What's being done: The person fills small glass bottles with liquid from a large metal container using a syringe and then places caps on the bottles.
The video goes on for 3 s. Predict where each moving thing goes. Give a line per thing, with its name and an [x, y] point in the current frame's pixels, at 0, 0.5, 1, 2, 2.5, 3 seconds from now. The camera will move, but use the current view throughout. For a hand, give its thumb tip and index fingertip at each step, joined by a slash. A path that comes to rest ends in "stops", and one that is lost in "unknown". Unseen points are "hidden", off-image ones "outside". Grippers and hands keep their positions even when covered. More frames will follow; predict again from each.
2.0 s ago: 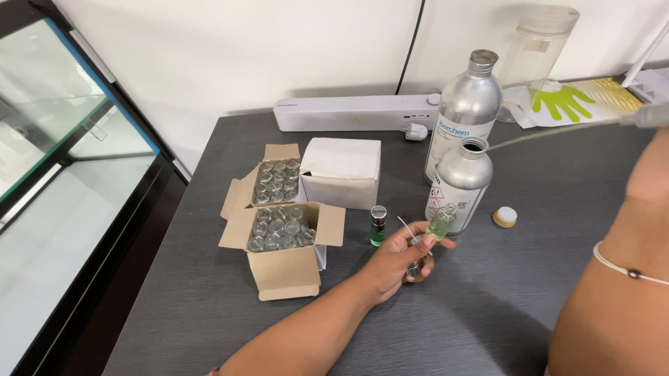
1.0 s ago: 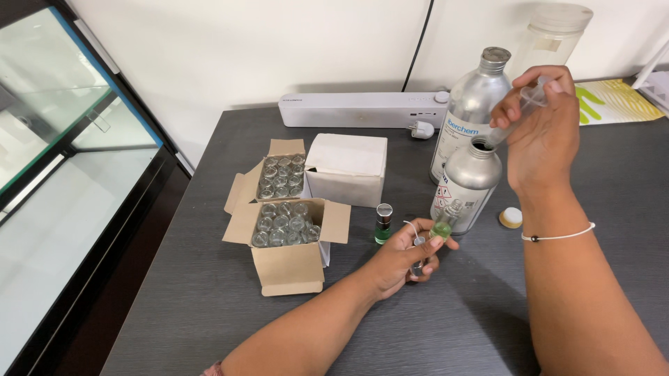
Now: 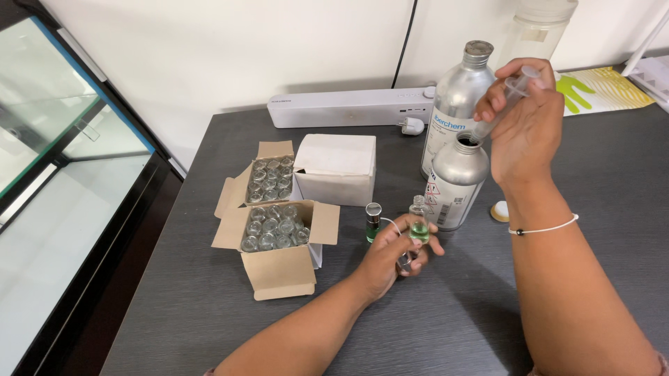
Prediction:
clear plastic syringe with long needle: [500, 109] [483, 111] [485, 112] [499, 107] [621, 81] [603, 123]
small glass bottle: [418, 223] [419, 222] [424, 222] [432, 227] [428, 223] [423, 225]
shiny silver bottle cap: [406, 261] [406, 263] [408, 263] [404, 252] [402, 246] [395, 247]
left hand: [422, 239]/[433, 233] [421, 227]/[435, 230] [425, 230]/[429, 229] [436, 240]/[433, 227] [434, 235]/[431, 225] [429, 236]/[426, 226]
right hand: [531, 84]/[506, 82] [498, 80]/[479, 92] [492, 88]/[479, 103] [532, 84]/[504, 92] [666, 58]/[651, 69] [665, 92]/[663, 109]

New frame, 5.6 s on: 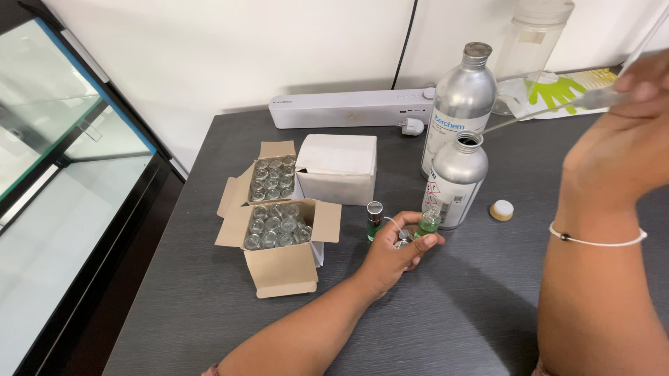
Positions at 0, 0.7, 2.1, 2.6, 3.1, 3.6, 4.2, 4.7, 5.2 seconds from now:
clear plastic syringe with long needle: [612, 97] [485, 108] [589, 101] [579, 114] [568, 129] [556, 145] [555, 147] [614, 113] [579, 113]
right hand: outside/[662, 97] [504, 84]/[481, 92] [648, 84]/[642, 112] unknown

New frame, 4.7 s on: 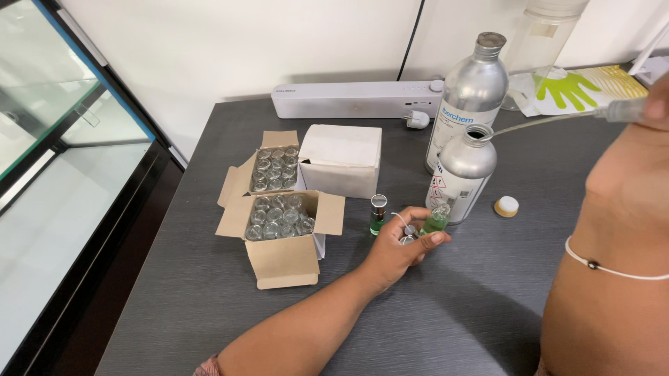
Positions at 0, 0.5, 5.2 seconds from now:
clear plastic syringe with long needle: [629, 110] [603, 108] hidden
right hand: [641, 109]/[610, 110] [661, 101]/[649, 111] unknown

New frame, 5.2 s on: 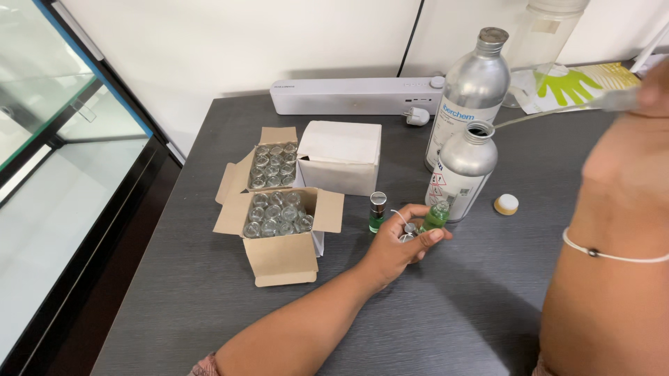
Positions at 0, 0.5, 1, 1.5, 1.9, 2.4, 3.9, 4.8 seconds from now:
clear plastic syringe with long needle: hidden [493, 109] [479, 119] stops
small glass bottle: [436, 215] [437, 221] [427, 208] [424, 206] [444, 199] [437, 211] [401, 245] [403, 243]
silver spray pump with dip tube: [409, 227] [409, 231] [399, 223] [401, 222] [409, 226] [392, 203] [403, 217] [412, 217]
shiny silver bottle cap: [406, 238] [407, 242] [396, 236] [396, 233] [402, 252] [372, 244] [368, 234] [370, 234]
left hand: [441, 231]/[440, 214] [444, 235]/[442, 218] [432, 223]/[430, 208] [427, 218]/[426, 198] [387, 204]/[432, 202] [382, 206]/[396, 202] [419, 233]/[414, 211] [419, 224]/[424, 201]

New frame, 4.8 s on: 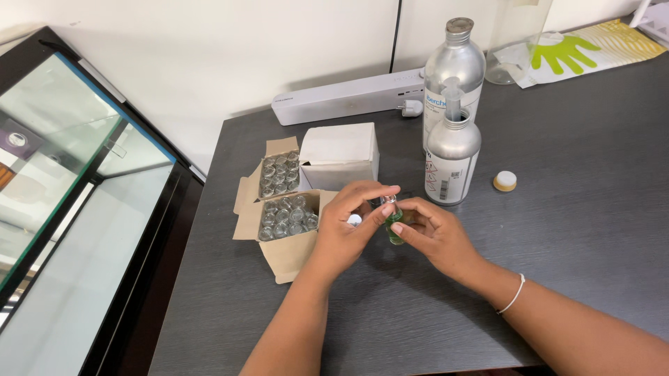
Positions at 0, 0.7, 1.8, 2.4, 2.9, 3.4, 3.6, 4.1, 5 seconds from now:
small glass bottle: [394, 227] [396, 224] [399, 224] [398, 226] [395, 230] [397, 230] [397, 231] [402, 238] [389, 242]
silver spray pump with dip tube: [389, 202] [390, 196] [397, 196] [396, 197] [389, 202] [391, 202] [392, 202] [391, 205] [369, 224]
shiny silver bottle cap: [354, 220] [358, 222] [345, 216] [347, 217] [353, 221] [356, 223] [355, 222] [355, 223] [342, 214]
left hand: [396, 207]/[397, 186] [396, 211]/[381, 171] [383, 202]/[370, 172] [387, 205]/[374, 175] [393, 214]/[384, 196] [397, 215]/[390, 192] [395, 217]/[388, 199] [390, 213]/[386, 197] [357, 191]/[372, 169]
right hand: [391, 229]/[388, 210] [396, 224]/[394, 205] [398, 224]/[394, 202] [396, 225]/[392, 204] [395, 230]/[389, 210] [398, 226]/[388, 209] [396, 227]/[383, 213] [406, 225]/[383, 219] [386, 244]/[375, 230]

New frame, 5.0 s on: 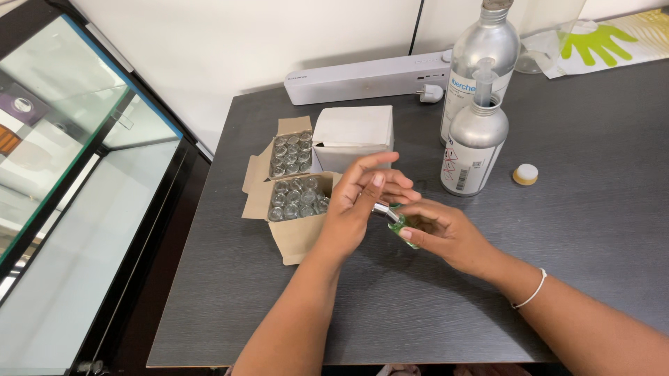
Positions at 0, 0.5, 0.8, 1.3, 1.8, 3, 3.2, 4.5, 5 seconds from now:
small glass bottle: [406, 231] [416, 222] [416, 221] [421, 220] [422, 197] [388, 197] stops
shiny silver bottle cap: [361, 198] [373, 202] [368, 205] [401, 212] [407, 179] [388, 180] stops
left hand: [379, 174]/[396, 153] [391, 182]/[414, 165] [387, 181]/[417, 175] [395, 182]/[426, 177] [321, 157]/[332, 149] [323, 202]/[324, 199] [321, 201]/[325, 196] [332, 218]/[327, 197] [332, 212]/[327, 197]
right hand: [402, 233]/[392, 217] [400, 231]/[392, 206] [400, 230]/[392, 206] [399, 227]/[395, 203] [411, 205]/[414, 180] [417, 213]/[424, 203] [404, 229]/[411, 228] [393, 229]/[387, 200] [393, 229]/[389, 205]

